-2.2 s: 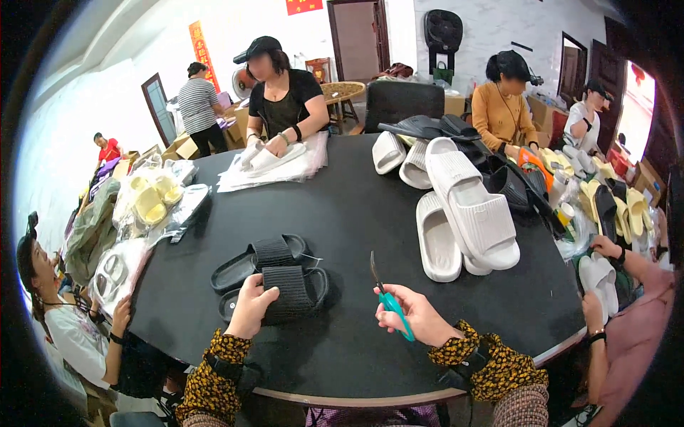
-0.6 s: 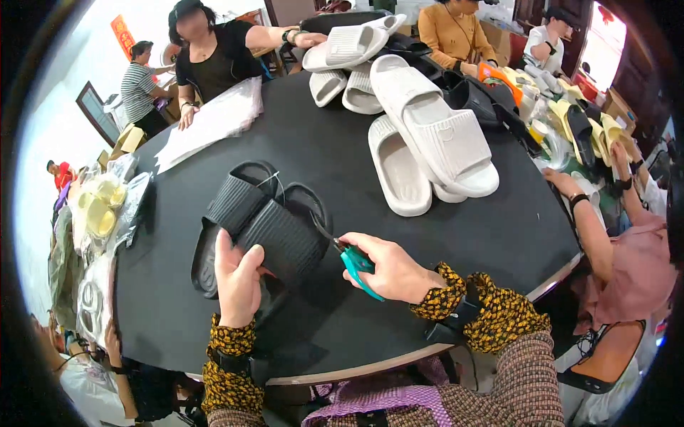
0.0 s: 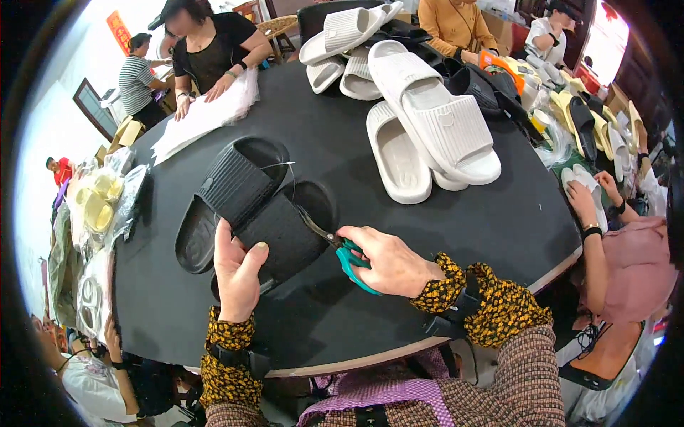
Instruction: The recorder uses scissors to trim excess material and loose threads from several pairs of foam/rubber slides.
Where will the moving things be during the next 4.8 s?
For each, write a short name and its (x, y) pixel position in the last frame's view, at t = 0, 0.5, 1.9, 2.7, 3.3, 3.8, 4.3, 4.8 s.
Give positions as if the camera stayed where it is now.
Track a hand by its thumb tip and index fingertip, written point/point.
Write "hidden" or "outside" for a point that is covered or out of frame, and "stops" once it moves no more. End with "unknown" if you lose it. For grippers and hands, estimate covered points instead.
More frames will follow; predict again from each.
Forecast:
teal-handled scissors: (341, 247) (342, 242) (348, 220) (358, 215) (364, 214) (373, 226) (351, 217) (362, 223)
pair of black slides: (256, 219) (261, 218) (272, 210) (276, 212) (277, 214) (277, 212) (280, 229) (281, 234)
left hand: (261, 245)/(234, 200) (267, 248)/(239, 202) (289, 265)/(275, 217) (298, 270)/(291, 236) (300, 269)/(293, 231) (279, 250)/(267, 204) (261, 244)/(256, 211) (260, 232)/(258, 205)
right hand: (348, 262)/(342, 234) (347, 261)/(343, 229) (353, 244)/(351, 204) (360, 236)/(357, 195) (360, 238)/(362, 197) (361, 236)/(362, 200) (351, 236)/(350, 204) (355, 233)/(355, 200)

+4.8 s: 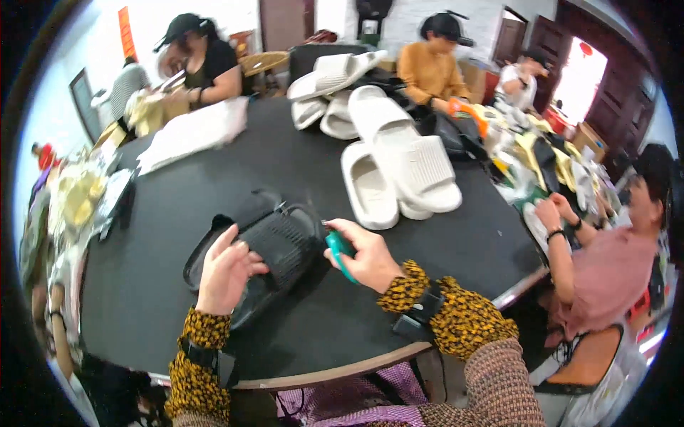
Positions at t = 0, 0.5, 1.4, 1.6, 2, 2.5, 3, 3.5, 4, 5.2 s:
teal-handled scissors: (336, 243) (328, 256) (334, 255) (334, 255) (336, 245) (332, 240) (352, 241) (340, 246) hidden (331, 237)
pair of black slides: (260, 251) (253, 252) (252, 237) (255, 237) (263, 238) (268, 239) (295, 259) (285, 266) (288, 274) (288, 294)
left hand: (241, 244)/(239, 222) (236, 249)/(234, 225) (241, 252)/(238, 223) (246, 255)/(242, 224) (249, 260)/(245, 226) (265, 277)/(262, 239) (282, 270)/(282, 237) (225, 244)/(221, 232) (231, 249)/(227, 243) (235, 289)/(233, 278)
right hand: (328, 253)/(330, 223) (331, 270)/(326, 241) (335, 270)/(333, 240) (334, 271)/(331, 244) (331, 264)/(332, 232) (336, 257)/(335, 224) (348, 251)/(342, 225) (335, 262)/(334, 234) unknown

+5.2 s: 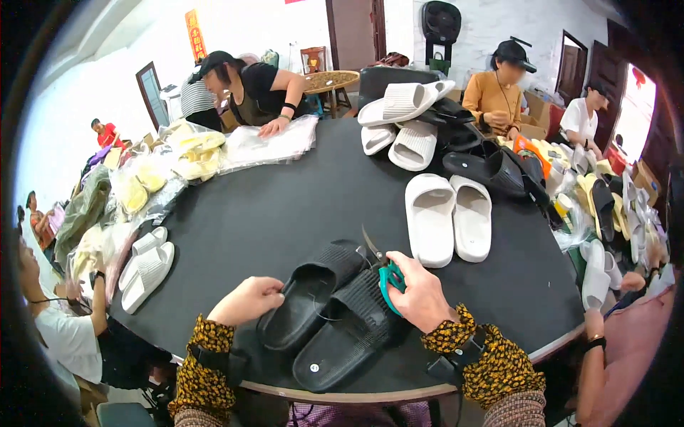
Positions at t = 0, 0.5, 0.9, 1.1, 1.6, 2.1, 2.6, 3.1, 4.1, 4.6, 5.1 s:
teal-handled scissors: (385, 267) (384, 269) (390, 258) (406, 249) (391, 303) (383, 298) (374, 293) (382, 279) (381, 280) (381, 276) (375, 275)
pair of black slides: (333, 312) (334, 311) (332, 306) (317, 284) (386, 220) (500, 231) (520, 245) stops
pair of off-white slides: (146, 268) (146, 268) (146, 268) (146, 268) (146, 268) (146, 268) (146, 268) (135, 272) (239, 252) (276, 260) (279, 255)
left hand: (281, 298)/(282, 288) (332, 321)/(319, 305) (322, 296)/(313, 293) (296, 277)/(289, 273) (374, 203)/(362, 218) (507, 212)/(499, 222) (484, 234)/(485, 210) (170, 233)/(165, 224) (256, 247)/(250, 224) (276, 272)/(264, 241) (274, 252)/(264, 226)
right hand: (388, 280)/(393, 253) (387, 280)/(390, 255) (387, 269)/(395, 244) (393, 258)/(402, 238) (374, 270)/(376, 262) (362, 276)/(367, 266) (360, 285)/(360, 273) (373, 288)/(372, 275) (374, 291)/(373, 278) (373, 287)/(374, 273) (368, 286)/(370, 272)

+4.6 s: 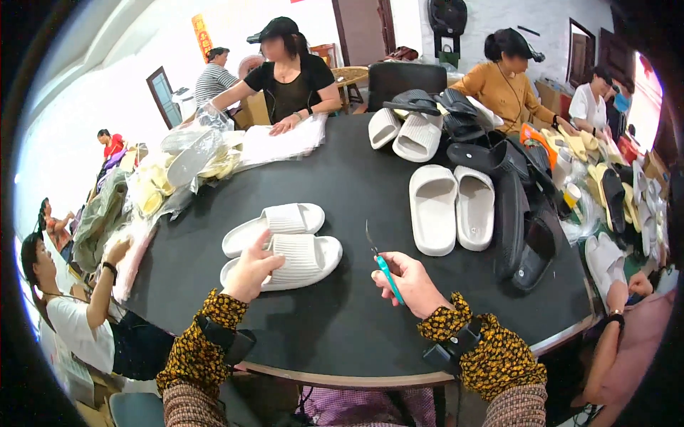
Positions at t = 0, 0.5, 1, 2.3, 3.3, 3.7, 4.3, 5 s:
teal-handled scissors: (382, 264) (376, 263) (378, 261) (371, 268) (386, 249) (390, 249) (388, 253) (387, 256)
pair of off-white slides: (281, 248) (285, 244) (311, 225) (321, 219) (329, 230) stops
left hand: (283, 261)/(273, 233) (282, 242)/(273, 219) (313, 238)/(308, 212) (316, 257)/(300, 216) (328, 277)/(331, 243) (330, 276)/(334, 240) (330, 268)/(333, 234) (331, 264)/(333, 234)
right hand: (373, 273)/(376, 261) (368, 273)/(372, 260) (369, 274)/(375, 254) (372, 283)/(375, 257) (384, 267)/(392, 236) (384, 265)/(393, 235) (381, 267)/(390, 237) (380, 269)/(389, 240)

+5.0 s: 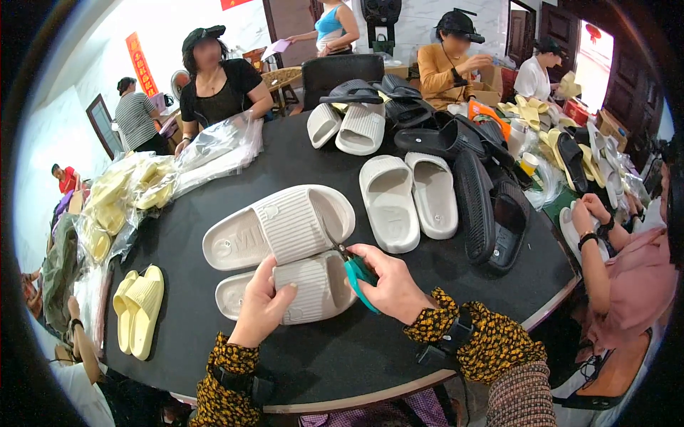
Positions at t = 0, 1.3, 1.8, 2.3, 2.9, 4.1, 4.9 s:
pair of off-white slides: (283, 254) (279, 261) (266, 248) (278, 272) (277, 274) (298, 280) (297, 279)
left hand: (294, 286)/(288, 252) (284, 278)/(278, 246) (264, 271)/(255, 234) (267, 267)/(254, 242) (220, 259)/(218, 253) (246, 263)/(248, 245) (243, 263)/(246, 239)

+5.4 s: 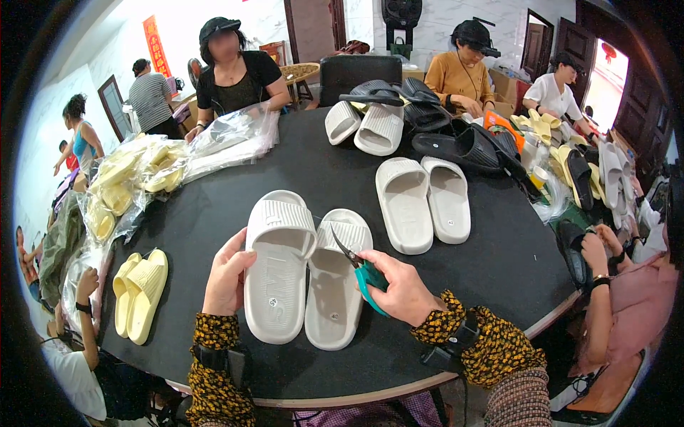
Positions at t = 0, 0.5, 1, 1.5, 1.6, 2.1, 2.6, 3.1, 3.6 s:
teal-handled scissors: (361, 267) (361, 268) (360, 270) (353, 249) (343, 249) (336, 245) (332, 250) (341, 246) (367, 249)
left hand: (252, 254)/(260, 226) (252, 251)/(263, 226) (252, 254)/(263, 228) (254, 247)/(266, 221) (254, 250)/(265, 224) (264, 257)/(268, 226) (267, 261)/(272, 229) (256, 251)/(267, 228) (257, 251)/(264, 238)
right hand: (362, 284)/(361, 252) (364, 284)/(361, 253) (362, 286)/(359, 255) (359, 270)/(355, 236) (352, 268)/(346, 232) (349, 262)/(337, 229) (346, 266)/(334, 236) (353, 264)/(342, 231) (382, 267)/(374, 233)

